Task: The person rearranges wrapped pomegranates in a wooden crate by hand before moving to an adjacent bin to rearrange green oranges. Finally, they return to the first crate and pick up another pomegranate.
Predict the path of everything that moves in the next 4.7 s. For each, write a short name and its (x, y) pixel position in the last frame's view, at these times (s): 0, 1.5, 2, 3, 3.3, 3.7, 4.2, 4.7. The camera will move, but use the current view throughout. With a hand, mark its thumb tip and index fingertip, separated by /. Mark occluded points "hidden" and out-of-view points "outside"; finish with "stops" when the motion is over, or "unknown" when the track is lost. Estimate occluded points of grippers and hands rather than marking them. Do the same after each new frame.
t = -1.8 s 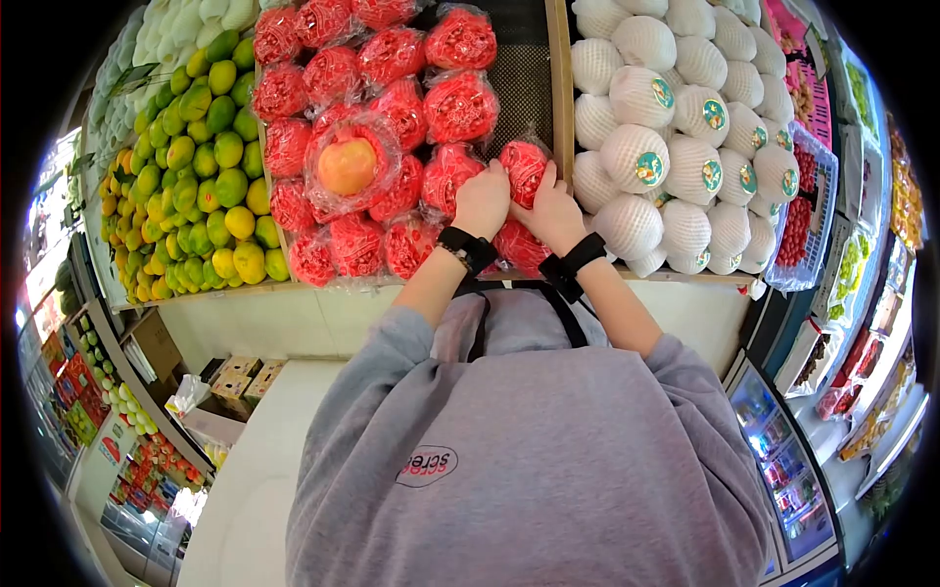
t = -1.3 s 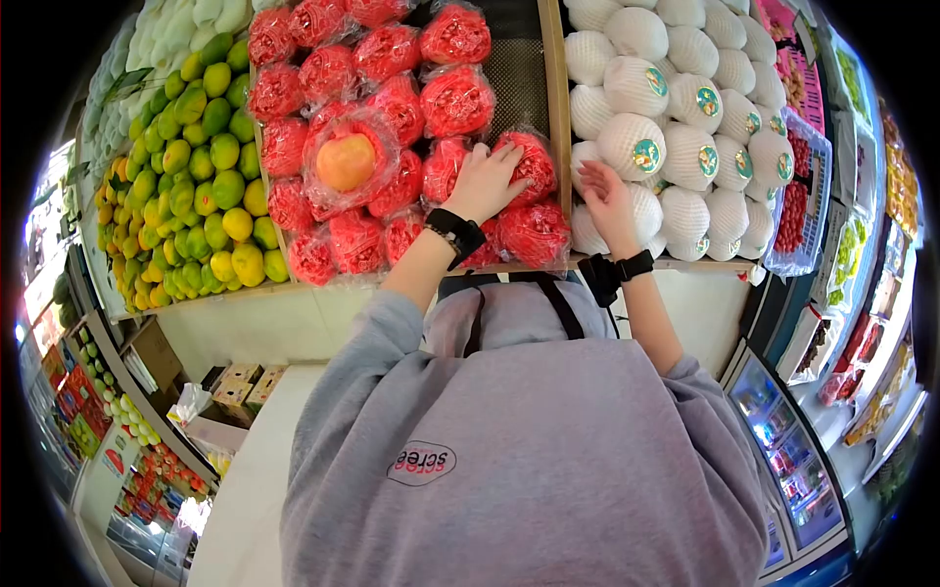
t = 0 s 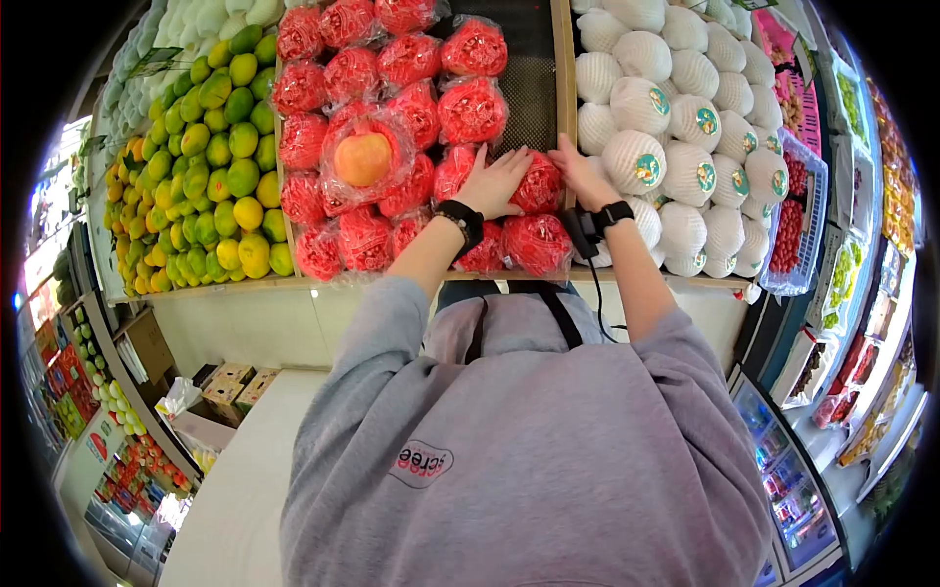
red wrapped pomegranate: (407, 13) (407, 13) (407, 13) (394, 4) (406, 2) (406, 6) outside (367, 161)
left hand: (517, 212)/(532, 158) (515, 215)/(520, 158) (515, 215)/(516, 156) (364, 225)/(376, 197) (350, 206)/(358, 184) (375, 209)/(384, 188) (357, 190)/(360, 163) (362, 196)/(363, 134)
right hand: (563, 134)/(546, 152) (510, 129)/(516, 143) (535, 174)/(543, 150) (382, 25)/outside (394, 12)/outside (384, 5)/outside outside (359, 216)/(378, 124)

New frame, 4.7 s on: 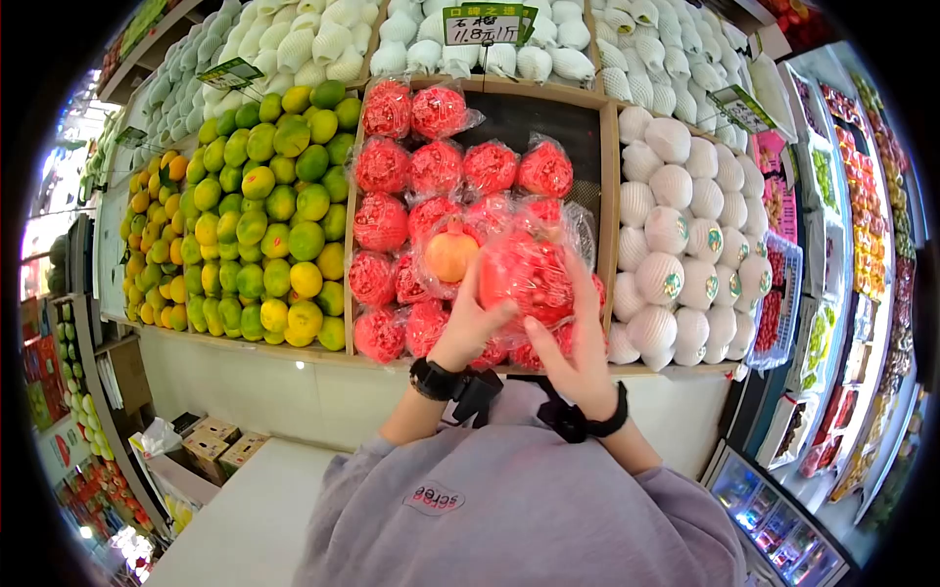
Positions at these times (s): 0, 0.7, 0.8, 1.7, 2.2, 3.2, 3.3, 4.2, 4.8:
red wrapped pomegranate: (529, 276) (522, 312) (529, 310) (598, 253) (592, 234) stops
left hand: (516, 303)/(498, 244) (503, 325)/(483, 265) (499, 323)/(501, 273) (595, 249)/(580, 227) (591, 240)/(564, 236) (582, 271)/(574, 231) (578, 269)/(570, 231) (542, 279)/(551, 260) (425, 310)/(429, 294)
right hand: (533, 321)/(566, 256) (559, 309)/(566, 250) (577, 302)/(566, 256) (610, 271)/(620, 216) (590, 254)/(602, 214) (605, 253)/(601, 228) (606, 251)/(602, 225) (494, 123)/(511, 100) (427, 114)/(434, 105)

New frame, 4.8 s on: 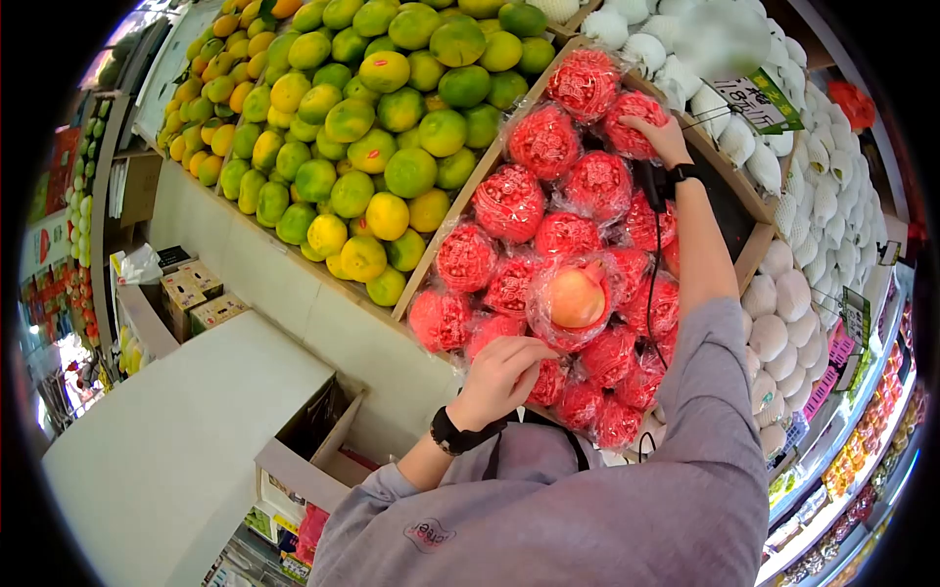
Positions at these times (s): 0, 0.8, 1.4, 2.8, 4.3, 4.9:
red wrapped pomegranate: (636, 125) (681, 348) (694, 456) (726, 298) (709, 290) (714, 299)
left hand: (534, 363)/(550, 353) (629, 371)/(622, 297) (660, 449)/(666, 372) (699, 318)/(720, 283) (575, 394)/(584, 384) (495, 365)/(493, 337)
right hand: (625, 120)/(632, 113) (660, 387)/(720, 327) (704, 509)/(761, 483) (703, 306)/(745, 291) (703, 304)/(739, 261) (601, 385)/(604, 367)

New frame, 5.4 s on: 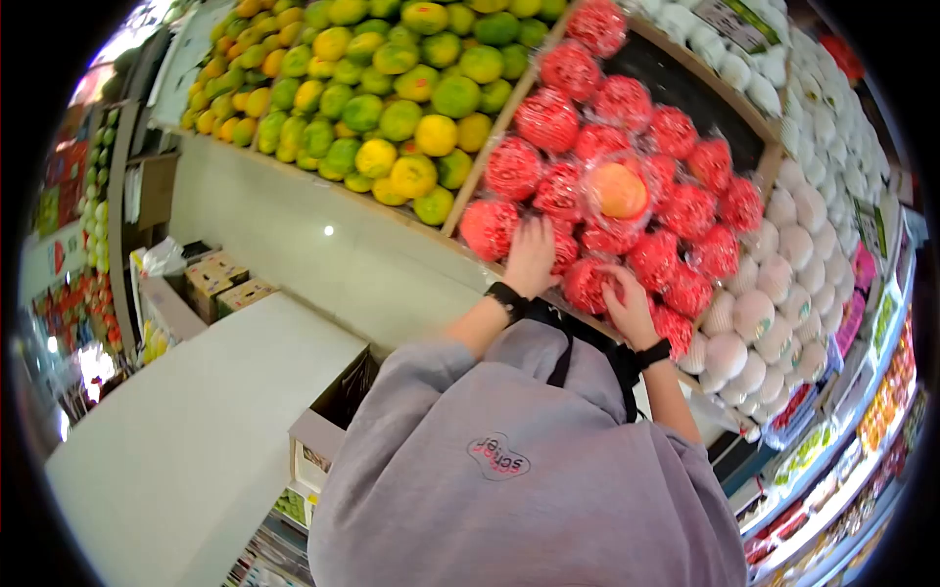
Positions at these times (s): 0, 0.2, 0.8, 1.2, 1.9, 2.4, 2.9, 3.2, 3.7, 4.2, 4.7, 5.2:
yellow-green orange: (378, 78) (378, 78) (378, 78) (378, 78) (378, 78) (378, 78) (378, 78) (378, 78) (378, 78) (356, 47) (389, 58) (379, 40)
left hand: (555, 277)/(543, 216) (554, 271)/(547, 223) (548, 276)/(545, 222) (550, 271)/(546, 221) (356, 331)/(342, 318) (240, 256)/(245, 234) (215, 308)/(199, 287) (229, 305)/(231, 278) (252, 235)/(259, 200) (259, 112)/(273, 100) (288, 76)/(300, 71) (295, 57)/(304, 48)
right hand: (606, 286)/(601, 271) (608, 285)/(601, 272) (626, 270)/(618, 257) (634, 303)/(630, 286) (637, 322)/(623, 315) (278, 269)/(240, 266) (222, 268)/(212, 263) (229, 279)/(230, 276) (286, 132)/(298, 125) (389, 76)/(386, 37) (405, 53)/(402, 58) (376, 43)/(416, 39)

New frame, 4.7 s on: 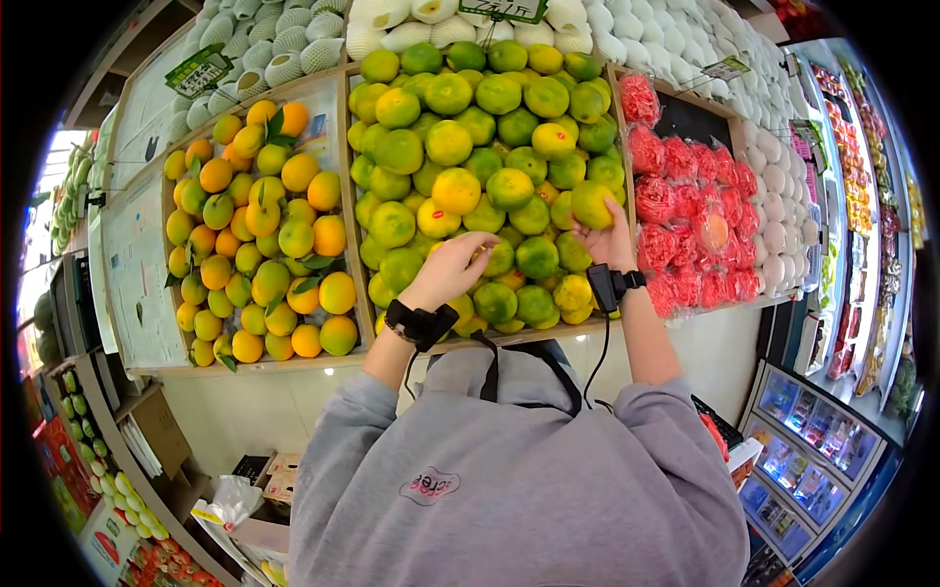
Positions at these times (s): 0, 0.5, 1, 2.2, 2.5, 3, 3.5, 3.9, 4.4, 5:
yellow-green orange: (593, 205) (553, 184) (560, 182) (560, 182) (560, 182) (557, 183) (602, 96) (584, 102) stops
green orange: (510, 188) (510, 188) (511, 185) (510, 141) stops
left hand: (489, 252)/(493, 242) (505, 228)/(506, 213) (531, 205)/(522, 168) (520, 165)/(522, 118) (528, 217)/(521, 186) (468, 215)/(431, 187) (477, 204)/(440, 169) (477, 205)/(440, 170) (473, 208)/(437, 169) (398, 316)/(389, 327)
right hand: (609, 198)/(582, 197) (555, 187)/(565, 169) (595, 129)/(613, 94) (586, 167)/(593, 123) (585, 165)/(601, 117) (548, 202)/(568, 163) (588, 116)/(611, 83) (574, 121)/(586, 87) (572, 118)/(596, 81) (602, 282)/(598, 306)

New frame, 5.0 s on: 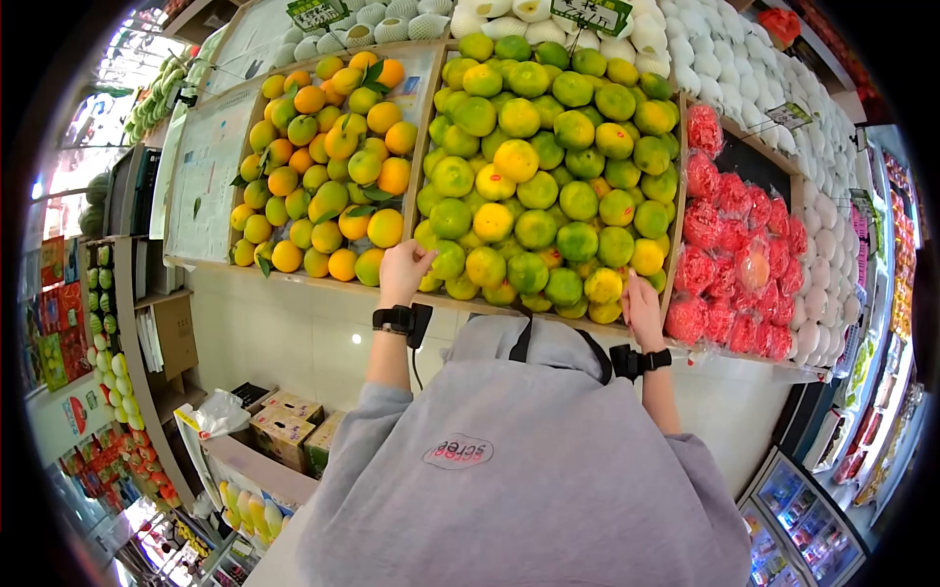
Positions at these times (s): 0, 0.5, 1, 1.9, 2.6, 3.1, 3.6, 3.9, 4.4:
yellow orange: (515, 160) (518, 158) (478, 154) stops
left hand: (433, 252)/(422, 262) (536, 172)/(504, 132) (496, 167)/(466, 127) (497, 171)/(477, 135) (504, 169)/(475, 134) (501, 165)/(476, 130) (447, 288)/(446, 270) (605, 358)/(599, 350) (711, 431)/(724, 417)
right hand: (632, 272)/(624, 297) (604, 270)/(599, 298) (603, 276)/(596, 302) (586, 301)/(579, 323) (584, 314)/(574, 333) (585, 311)/(575, 331) (664, 323)/(672, 314) (681, 393)/(674, 384) (707, 454)/(707, 443)

